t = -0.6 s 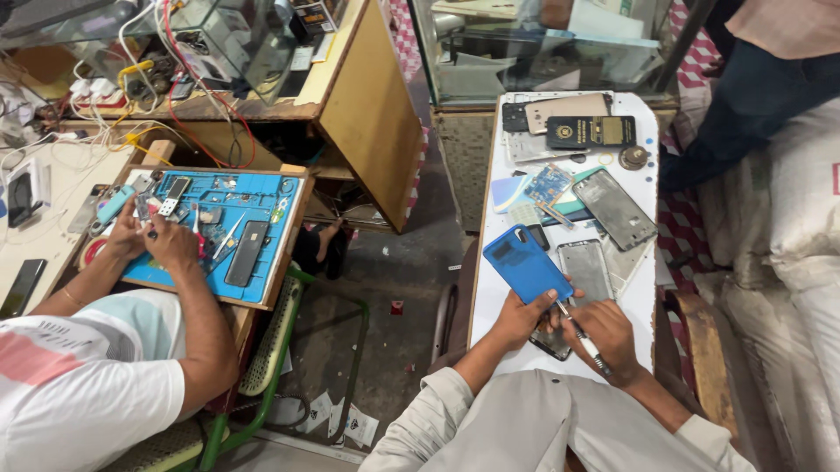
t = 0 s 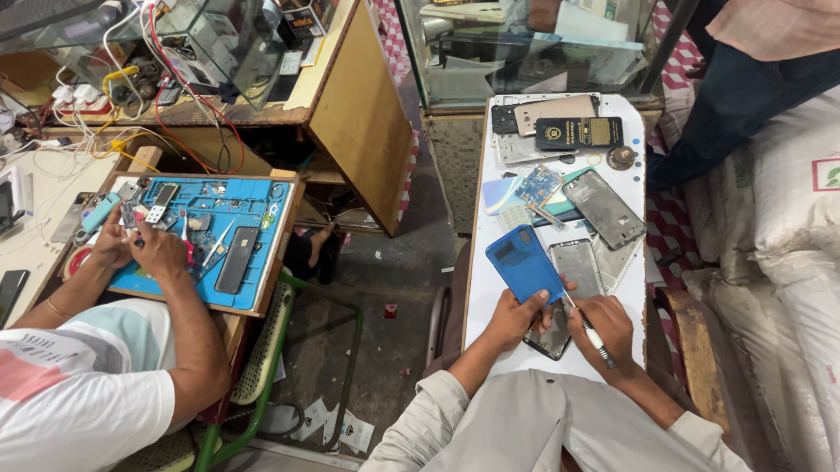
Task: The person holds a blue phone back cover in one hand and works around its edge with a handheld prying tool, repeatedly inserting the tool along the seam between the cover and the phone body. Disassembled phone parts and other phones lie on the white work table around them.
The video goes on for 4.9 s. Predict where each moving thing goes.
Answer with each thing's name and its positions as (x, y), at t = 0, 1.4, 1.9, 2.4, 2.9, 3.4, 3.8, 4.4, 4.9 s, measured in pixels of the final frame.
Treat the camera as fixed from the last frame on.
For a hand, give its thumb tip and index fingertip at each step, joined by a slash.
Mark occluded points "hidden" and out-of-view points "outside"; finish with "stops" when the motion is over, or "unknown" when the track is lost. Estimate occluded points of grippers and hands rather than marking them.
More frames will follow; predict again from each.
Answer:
blue phone back cover: (525, 266) (540, 258) (542, 258) (546, 258) (543, 257) (547, 257) (559, 258) stops

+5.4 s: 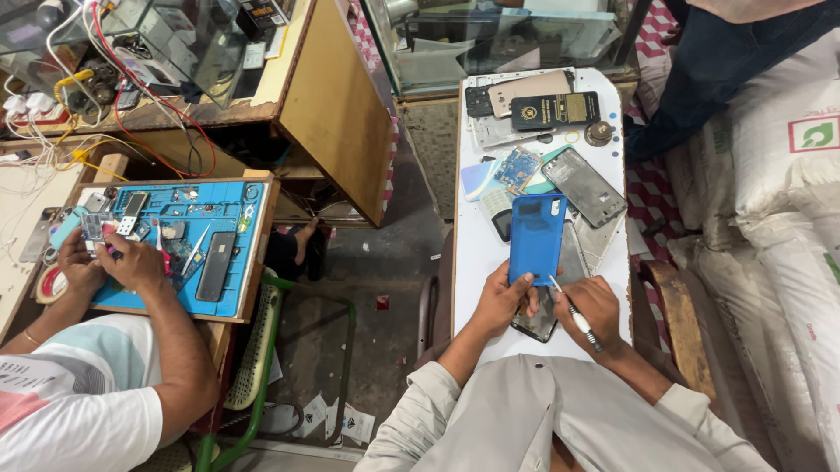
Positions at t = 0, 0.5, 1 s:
blue phone back cover: (537, 239) (538, 242) (554, 253)
right hand: (554, 298)/(559, 298) (561, 293)/(565, 296) (565, 292)/(571, 282)

